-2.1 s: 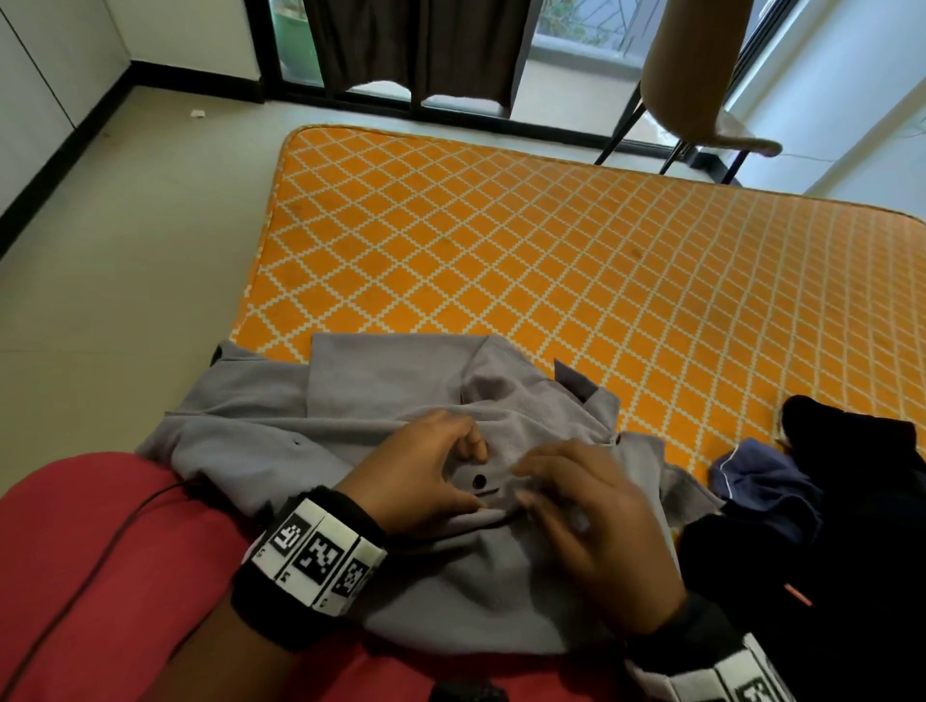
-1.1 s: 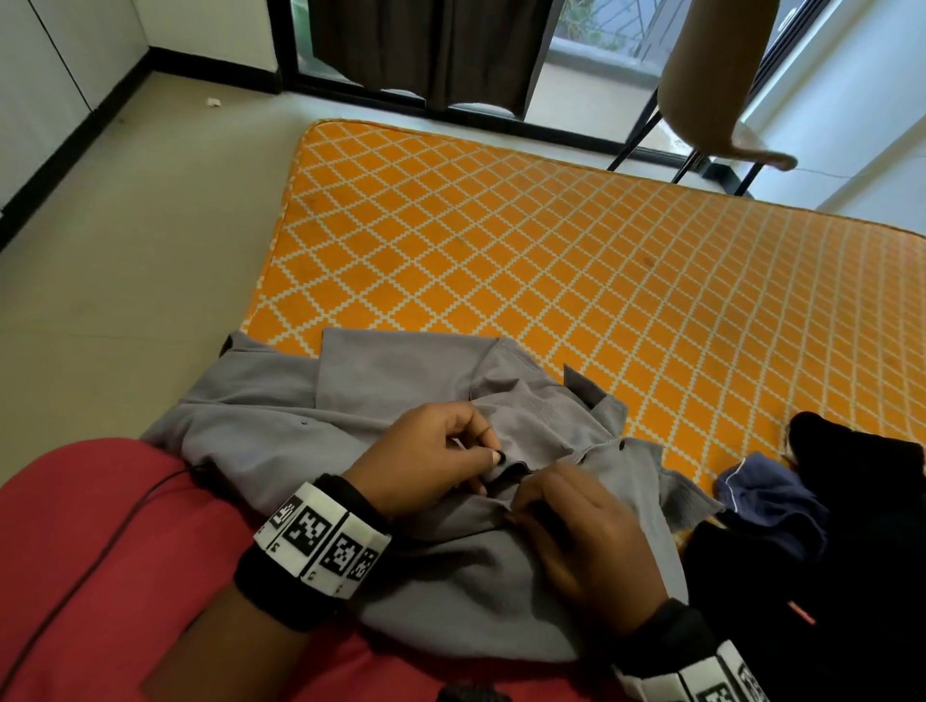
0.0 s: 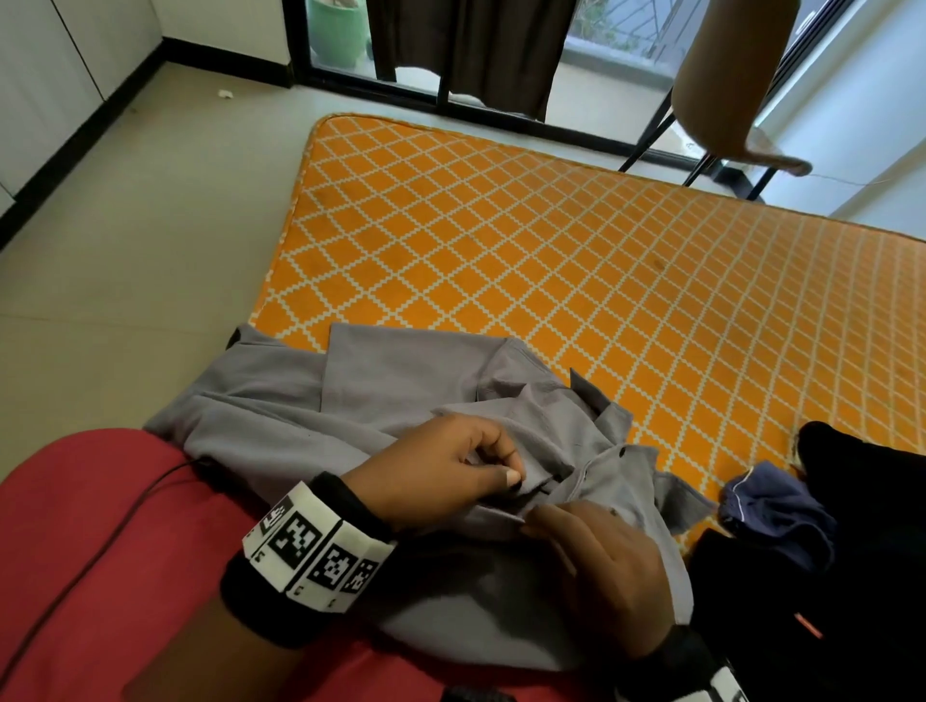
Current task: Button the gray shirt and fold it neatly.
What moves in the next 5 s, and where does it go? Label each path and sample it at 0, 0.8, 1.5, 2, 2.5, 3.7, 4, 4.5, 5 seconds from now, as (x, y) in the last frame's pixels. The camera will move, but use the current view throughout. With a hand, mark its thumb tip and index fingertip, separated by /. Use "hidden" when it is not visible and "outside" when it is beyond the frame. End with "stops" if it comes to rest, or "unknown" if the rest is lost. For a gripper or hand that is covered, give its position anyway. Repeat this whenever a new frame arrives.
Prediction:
gray button-up shirt: (456, 485) (450, 485) (449, 485) (453, 484) (458, 481) (473, 477) (473, 472) stops
left hand: (515, 473)/(521, 478) (511, 473)/(520, 479) (511, 481)/(520, 481) (520, 519)/(520, 492) (504, 509)/(516, 499) (508, 496)/(505, 485) (454, 412)/(451, 414) (460, 459)/(439, 458) (465, 447)/(464, 446)
right hand: (537, 525)/(528, 512) (535, 508)/(525, 497) (528, 500)/(529, 502) (529, 501)/(525, 494) (535, 493)/(527, 491) (577, 472)/(558, 447) (563, 463)/(545, 426) (586, 487)/(576, 467) (616, 528)/(624, 482)

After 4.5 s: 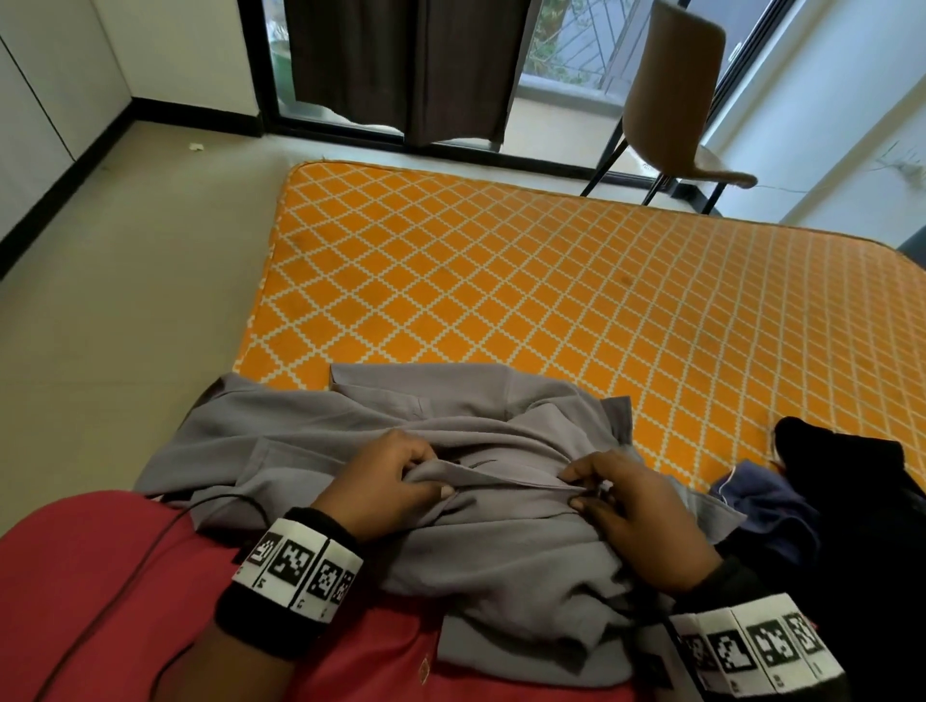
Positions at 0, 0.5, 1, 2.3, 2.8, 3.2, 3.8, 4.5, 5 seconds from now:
gray button-up shirt: (460, 496) (465, 494) (489, 486) (445, 476) (438, 482) (439, 480) (442, 479) (437, 481) (438, 487)
left hand: (452, 486)/(431, 487) (456, 474)/(455, 472) (521, 503)/(509, 503) (516, 504)/(520, 498) (533, 530)/(543, 518) (535, 537)/(548, 523) (524, 544)/(533, 528) (537, 515)/(530, 520) (535, 507)/(523, 515)
right hand: (576, 502)/(564, 483) (610, 540)/(614, 493) (735, 378)/(751, 383) (550, 541)/(512, 497) (538, 536)/(566, 517) (534, 553)/(561, 534) (534, 549)/(558, 523) (530, 532)/(555, 530) (543, 530)/(568, 532)

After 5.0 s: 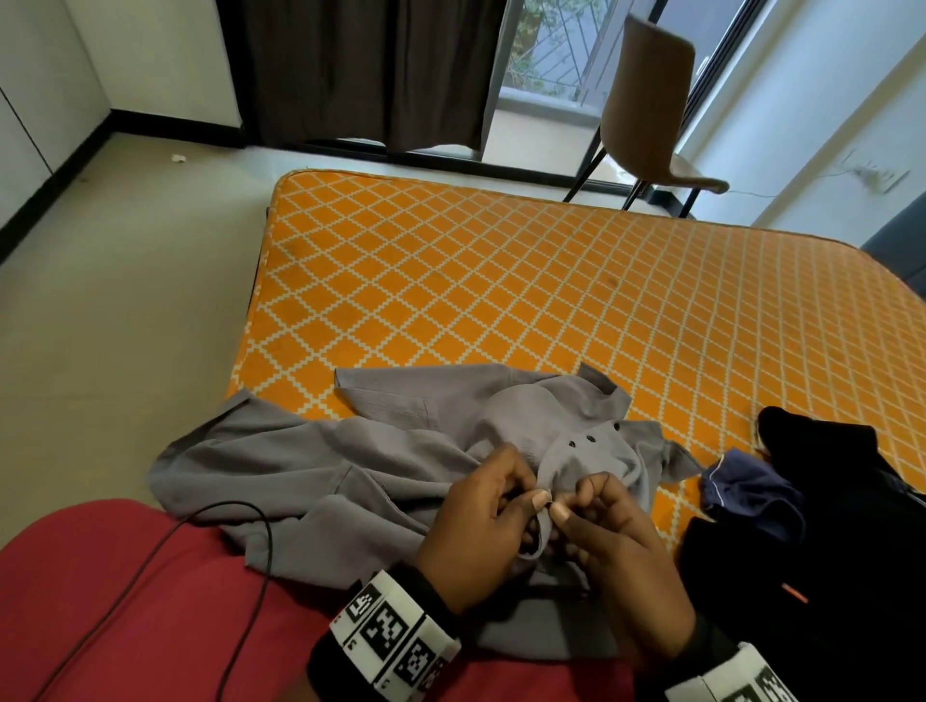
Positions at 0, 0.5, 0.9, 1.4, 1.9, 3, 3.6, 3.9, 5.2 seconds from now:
left hand: (543, 491)/(532, 499) (537, 514)/(511, 461) (531, 506)/(501, 454) (518, 497)/(496, 456) (529, 497)/(506, 467) (524, 509)/(510, 474) (523, 497)/(540, 493) (526, 504)/(530, 497) (524, 493)/(513, 501)
right hand: (552, 513)/(576, 513) (548, 516)/(578, 514) (533, 521)/(540, 506) (541, 512)/(530, 502) (536, 516)/(544, 509) (545, 504)/(533, 512) (542, 513)/(563, 492) (545, 511)/(572, 498) (533, 508)/(560, 510)

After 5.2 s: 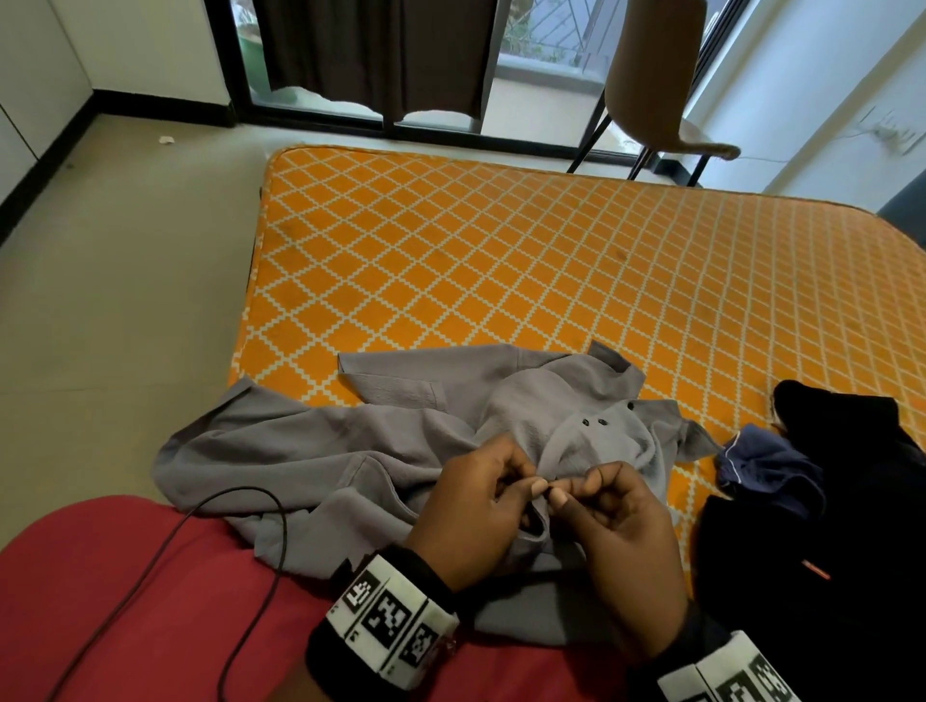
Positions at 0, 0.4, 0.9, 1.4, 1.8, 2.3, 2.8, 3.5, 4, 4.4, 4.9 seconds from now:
gray button-up shirt: (450, 457) (470, 461) (467, 459) (474, 473) (470, 462) (487, 472) (475, 478) (473, 487) (464, 485) stops
left hand: (541, 479)/(530, 487) (578, 527)/(547, 496) (581, 520)/(573, 502) (473, 409)/(487, 403) (550, 477)/(540, 466) (498, 440)/(499, 443) (568, 563)/(566, 522) (612, 530)/(615, 504) (595, 523)/(603, 509) (580, 529)/(584, 513) (567, 495)/(560, 506)
right hand: (552, 495)/(580, 496) (686, 433)/(698, 424) (592, 486)/(559, 461) (589, 518)/(591, 481) (640, 465)/(615, 404) (636, 548)/(638, 586) (596, 593)/(610, 577) (616, 545)/(636, 525) (625, 582)/(638, 519) (598, 546)/(616, 520) (564, 527)/(592, 518)

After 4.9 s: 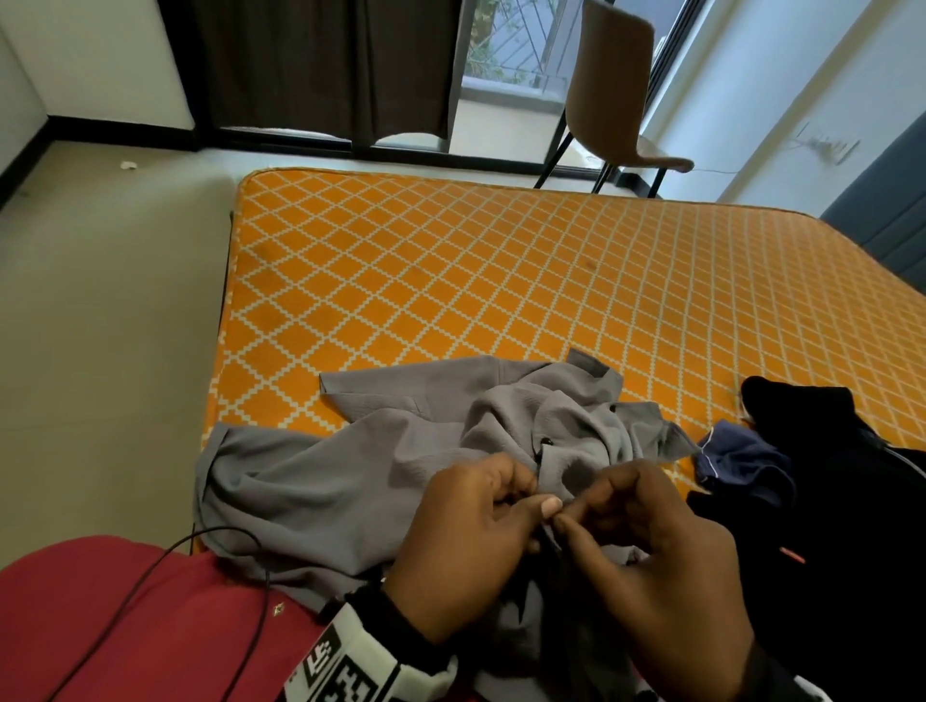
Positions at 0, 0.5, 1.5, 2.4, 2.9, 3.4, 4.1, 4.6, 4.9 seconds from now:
gray button-up shirt: (456, 492) (458, 490) (496, 484) (552, 456) (535, 338) (516, 412) (485, 335) (478, 128) (517, 97)
left hand: (557, 497)/(550, 509) (562, 500)/(557, 491) (408, 381)/(415, 372) (598, 245)/(574, 227) (591, 22)/outside (548, 176)/(588, 165) (585, 16)/(573, 22) outside outside
right hand: (556, 529)/(582, 517) (576, 512)/(606, 499) (622, 394)/(609, 397) (701, 355)/(684, 358) (702, 129)/(684, 35) (585, 202)/(599, 195) (618, 21)/(617, 24) (350, 284)/(385, 291) (514, 259)/(501, 282)

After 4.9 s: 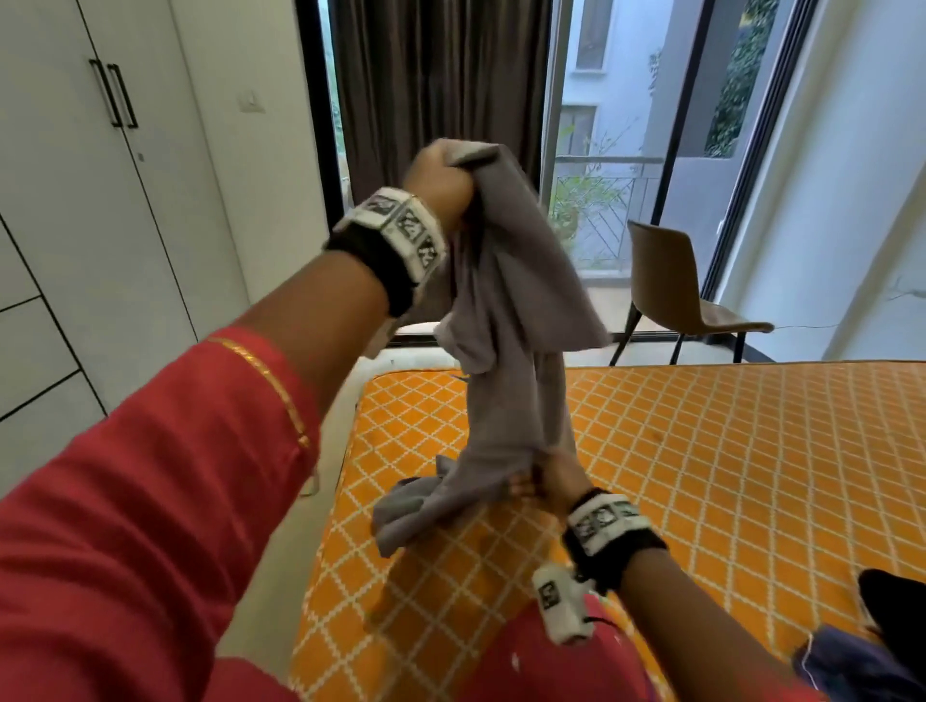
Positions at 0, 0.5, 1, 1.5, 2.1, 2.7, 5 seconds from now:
gray button-up shirt: (506, 362) (531, 450) (524, 485) (519, 482) (521, 491) (530, 530) (510, 464)
left hand: (477, 176)/(487, 167) (361, 378)/(389, 369) (373, 477)/(386, 474) (380, 485)/(381, 485) (331, 480)/(349, 494) (342, 547)/(336, 565) (379, 583)/(365, 576)
right hand: (534, 453)/(521, 473) (717, 400)/(726, 385) (640, 525)/(641, 523) (628, 496)/(639, 477) (735, 511)/(727, 516) (674, 603)/(701, 634) (714, 554)/(726, 567)

